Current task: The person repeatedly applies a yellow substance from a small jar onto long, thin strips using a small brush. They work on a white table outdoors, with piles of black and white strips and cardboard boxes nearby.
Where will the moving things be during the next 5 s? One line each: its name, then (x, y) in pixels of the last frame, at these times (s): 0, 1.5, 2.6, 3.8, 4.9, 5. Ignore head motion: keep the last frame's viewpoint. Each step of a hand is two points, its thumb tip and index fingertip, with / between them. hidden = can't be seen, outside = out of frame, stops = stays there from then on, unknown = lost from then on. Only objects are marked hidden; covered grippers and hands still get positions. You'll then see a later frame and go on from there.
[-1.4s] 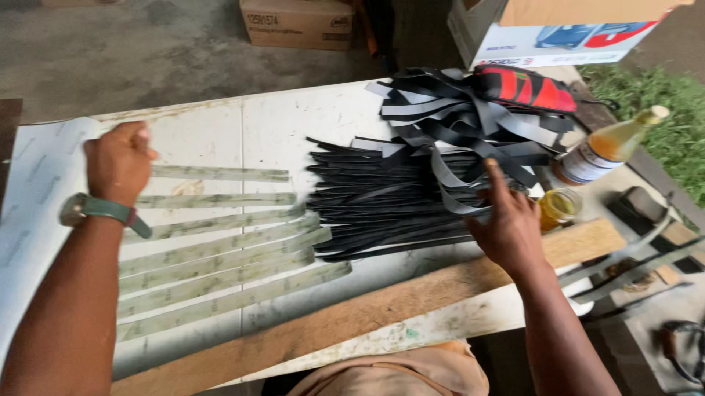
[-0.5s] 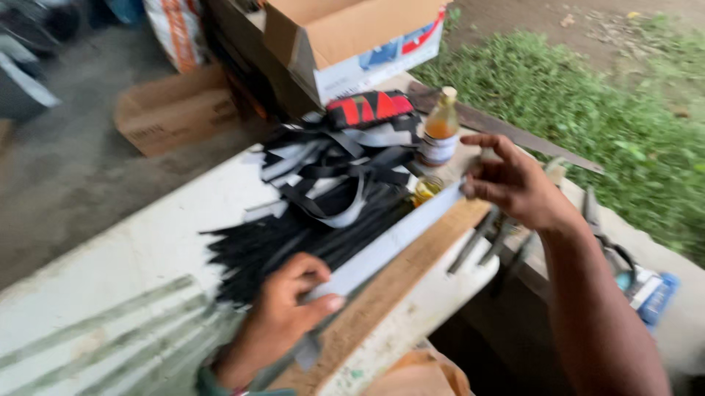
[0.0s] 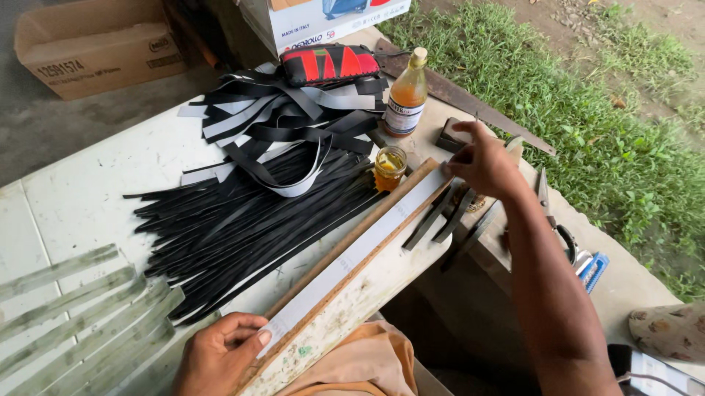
left hand: (270, 331)/(266, 323) (257, 339)/(250, 324) (245, 349)/(231, 326) (249, 370)/(246, 361) (253, 350)/(247, 341) (249, 351)/(242, 338)
right hand: (446, 167)/(455, 126) (472, 219)/(448, 165) (352, 352)/(313, 275) (416, 261)/(398, 215) (468, 211)/(437, 150) (463, 221)/(438, 164)

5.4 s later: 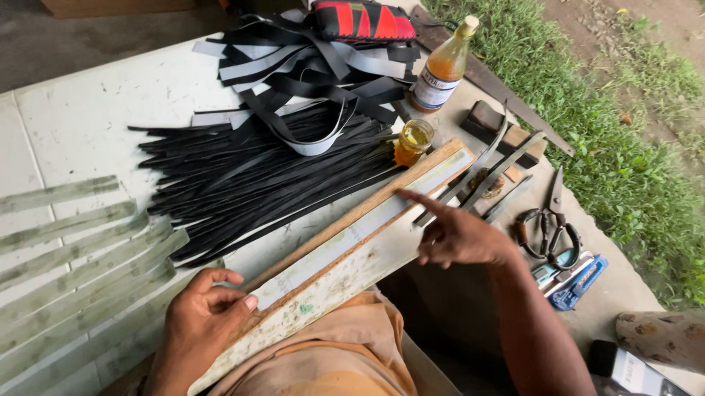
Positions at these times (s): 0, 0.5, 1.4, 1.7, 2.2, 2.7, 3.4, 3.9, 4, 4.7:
left hand: (253, 300)/(242, 281) (253, 296)/(243, 277) (246, 316)/(240, 298) (257, 313)/(254, 303) (253, 304)/(244, 292) (251, 303)/(243, 289) (255, 295)/(252, 280) (256, 293)/(248, 279) (255, 293)/(247, 280) (240, 299)/(233, 281)
right hand: (434, 254)/(405, 191) (363, 310)/(339, 238) (346, 305)/(310, 256) (348, 287)/(342, 276) (438, 232)/(429, 189) (440, 217)/(431, 179) (403, 171)/(406, 143) (454, 178)/(434, 156) (481, 177)/(465, 150) (478, 229)/(454, 173)

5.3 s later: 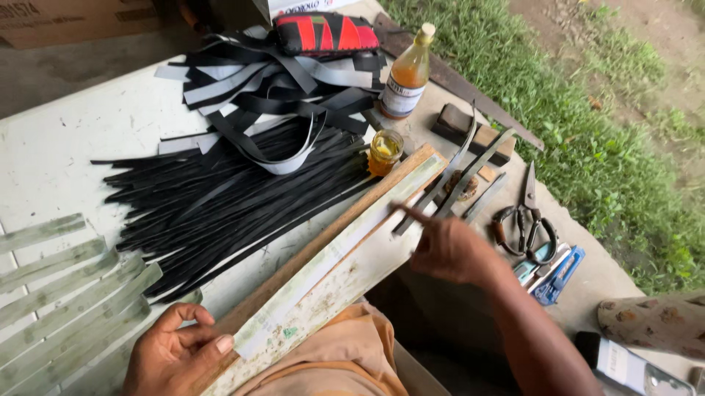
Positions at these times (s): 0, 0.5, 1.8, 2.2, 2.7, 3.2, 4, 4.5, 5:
long black strip with pale backing: (339, 251) (340, 250) (347, 250) (342, 240) (350, 248) (335, 247) (332, 251) (327, 261) (335, 252)
left hand: (223, 339)/(213, 323) (231, 337)/(218, 316) (253, 331)/(241, 300) (237, 332)/(226, 296) (236, 332)/(221, 306) (220, 330)/(199, 304) (221, 332)/(205, 309) stops
right hand: (429, 248)/(411, 196) (436, 233)/(420, 182) (391, 182)/(391, 162) (442, 263)/(407, 185) (383, 324)/(355, 245) outside/(243, 331) (338, 335)/(302, 281) (391, 179)/(391, 156) (380, 235)/(375, 186)

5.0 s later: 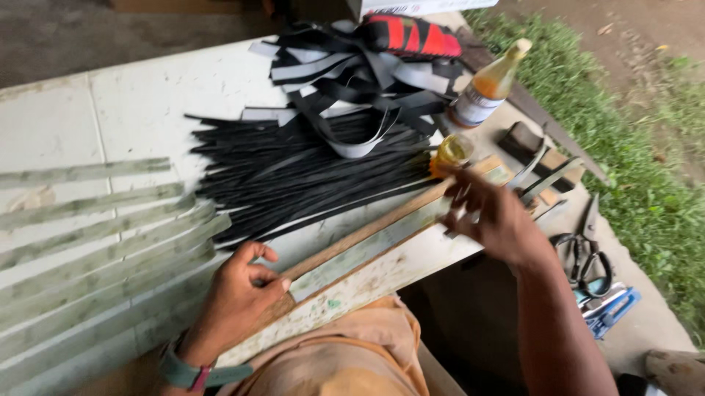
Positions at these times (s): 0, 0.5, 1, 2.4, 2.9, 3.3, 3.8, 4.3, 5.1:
long black strip with pale backing: (394, 233) (397, 234) (384, 237) (385, 242) (388, 237) (391, 227) (386, 230) (388, 236) (272, 195)
left hand: (284, 284)/(272, 262) (280, 284)/(267, 261) (278, 287)/(265, 264) (279, 277)/(282, 267) (283, 286)/(273, 266) (277, 286)/(267, 265) (276, 284)/(265, 265) (275, 287)/(264, 267) (136, 188)/(120, 162)
right hand: (443, 223)/(444, 177) (330, 361)/(297, 290) (366, 304)/(348, 254) (435, 187)/(443, 166) (500, 216)/(489, 166) (410, 290)/(418, 280) (482, 227)/(474, 187) (478, 227)/(467, 181) (368, 199)/(338, 125)

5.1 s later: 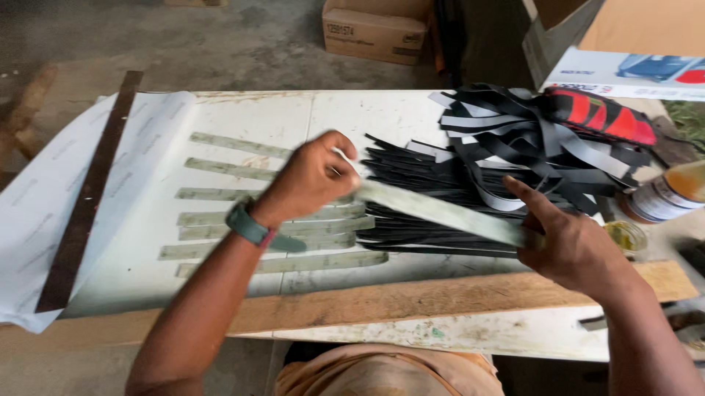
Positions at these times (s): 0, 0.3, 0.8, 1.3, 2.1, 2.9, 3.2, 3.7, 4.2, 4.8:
long black strip with pale backing: (443, 213) (363, 153) (312, 140) (289, 128) (288, 126) (382, 144) stops
long black strip with pale backing: hidden hidden hidden hidden (480, 179) (508, 197) (507, 245) (453, 280) (475, 321) (510, 286)
left hand: (355, 180)/(353, 161) (292, 122)/(293, 109) (228, 89)/(227, 92) (208, 85)/(205, 81) (223, 98)/(226, 104) (510, 210)/(514, 184) (510, 223)/(506, 210) (454, 298)/(454, 272) (448, 315)/(451, 308) (415, 294)/(413, 287)
right hand: (517, 248)/(510, 176) (438, 192)/(428, 143) (457, 207)/(468, 153) (468, 227)/(479, 179) (482, 220)/(503, 169) (534, 204)/(559, 146) (573, 279)/(597, 203) (668, 320)/(663, 252) (600, 375)/(561, 281) (688, 272)/outside

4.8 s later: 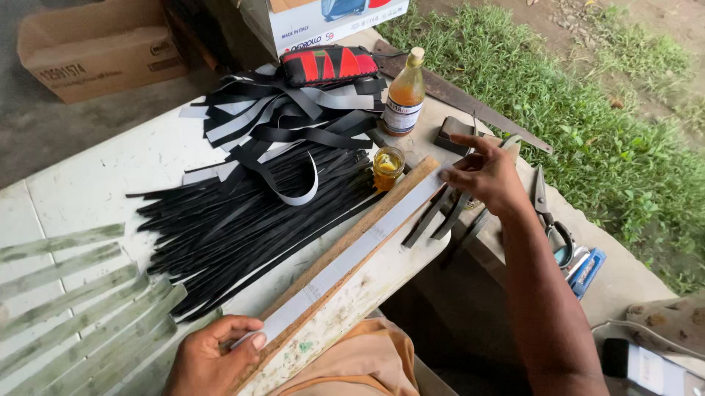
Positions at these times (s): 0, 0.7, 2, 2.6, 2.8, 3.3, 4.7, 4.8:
left hand: (265, 337)/(263, 328) (263, 333)/(258, 326) (264, 345)/(251, 328) (261, 347)/(250, 330) (262, 345)/(251, 330) (259, 345)/(249, 331) (246, 345)/(239, 330) (247, 348)/(234, 332)
right hand: (446, 172)/(453, 136) (401, 189)/(398, 152) (465, 219)/(444, 169) (422, 260)/(399, 196) (410, 287)/(381, 219) (373, 318)/(338, 264) (413, 216)/(384, 183) (392, 309)/(355, 224)

